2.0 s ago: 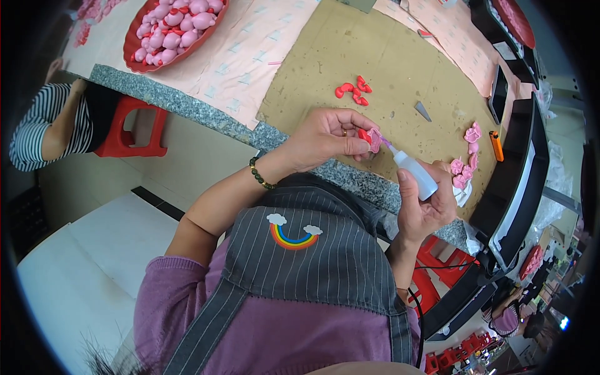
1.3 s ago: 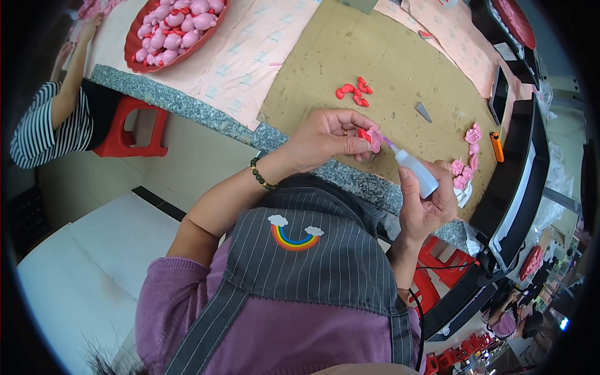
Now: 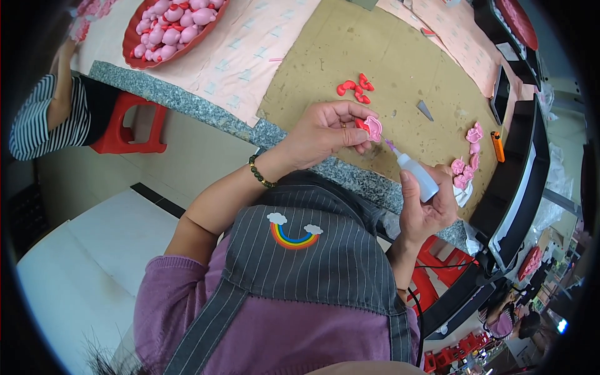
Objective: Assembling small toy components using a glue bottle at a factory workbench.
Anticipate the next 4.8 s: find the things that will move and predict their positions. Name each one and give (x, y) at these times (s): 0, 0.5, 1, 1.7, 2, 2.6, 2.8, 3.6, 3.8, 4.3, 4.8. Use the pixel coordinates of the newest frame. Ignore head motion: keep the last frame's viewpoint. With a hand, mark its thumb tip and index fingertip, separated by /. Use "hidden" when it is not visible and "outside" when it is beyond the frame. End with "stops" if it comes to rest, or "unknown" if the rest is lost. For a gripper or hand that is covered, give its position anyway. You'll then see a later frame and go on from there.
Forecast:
glue bottle with purple nozzle: (416, 176) (416, 179) (415, 178) (410, 177) (411, 177) (415, 179) (413, 178) (414, 179) (410, 177) (412, 179) (440, 179)
right hand: (404, 170)/(419, 168) (405, 172)/(418, 172) (405, 171)/(417, 173) (399, 172)/(413, 170) (400, 173)/(414, 170) (405, 172)/(417, 172) (403, 172)/(415, 171) (403, 175)/(415, 173) (398, 173)/(411, 171) (400, 177)/(412, 172) (428, 182)/(439, 172)

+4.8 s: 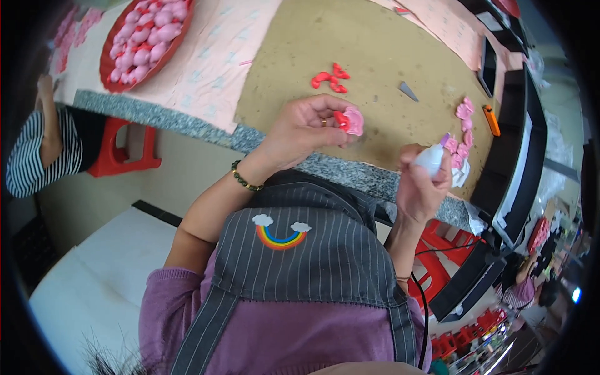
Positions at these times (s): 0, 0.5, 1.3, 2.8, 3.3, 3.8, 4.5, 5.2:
glue bottle with purple nozzle: (428, 160) (411, 163) (400, 171) (401, 165) (398, 163) (402, 161) (473, 141) (402, 153)
plain pink toy half shell: (462, 111) (462, 111) (462, 111) (462, 111) (462, 111) (462, 111) (462, 111) (377, 127)
left hand: (342, 136)/(352, 110) (333, 124)/(343, 100) (338, 129)/(350, 102) (343, 137)/(355, 111) (344, 140)/(356, 113) (347, 138)/(358, 111) (333, 125)/(345, 105) (347, 129)/(357, 107)
right hand: (416, 165)/(427, 152) (395, 163)/(406, 147) (386, 169)/(402, 156) (388, 164)/(401, 150) (385, 162)/(397, 147) (389, 159)/(402, 147) (470, 126)/(473, 120) (376, 137)/(383, 119)

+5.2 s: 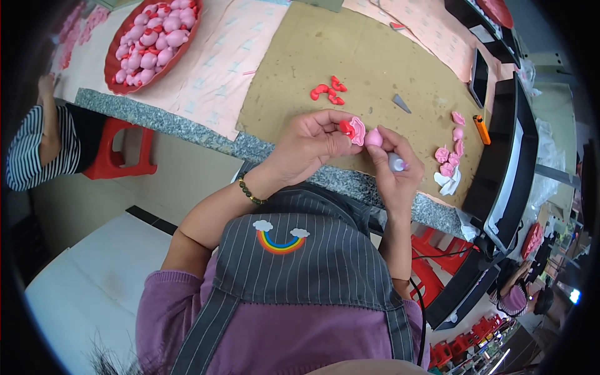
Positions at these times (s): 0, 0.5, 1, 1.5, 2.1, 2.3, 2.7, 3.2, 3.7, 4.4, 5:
glue bottle with purple nozzle: (397, 163) (387, 167) (389, 174) (387, 173) (388, 175) (389, 175) (389, 178) (387, 178) (377, 179) (371, 177) (371, 177)
pink toy half with red feet: (354, 130) (352, 129) (356, 139) (358, 144) (359, 145) (359, 146) (358, 147) (356, 150) (351, 158) (346, 154) (346, 155)
plain pink toy half shell: (373, 138) (370, 143) (367, 146) (365, 145) (365, 148) (365, 148) (364, 149) (362, 151) (358, 160) (353, 157) (353, 157)
left hand: (346, 139)/(356, 119) (339, 131)/(355, 120) (348, 149)/(359, 128) (348, 148)/(360, 133) (351, 150)/(361, 133) (351, 152)/(362, 134) (352, 155)/(362, 136) (354, 158)/(361, 140) (349, 162)/(351, 147) (341, 157)/(344, 146) (342, 156)/(344, 147)
right hand: (372, 148)/(380, 130) (368, 150)/(377, 135) (363, 154)/(375, 137) (362, 152)/(373, 138) (365, 153)/(373, 139) (364, 155)/(373, 141) (363, 156)/(373, 143) (355, 162)/(367, 142) (340, 168)/(360, 142) (331, 169)/(355, 142) (332, 169)/(355, 142)

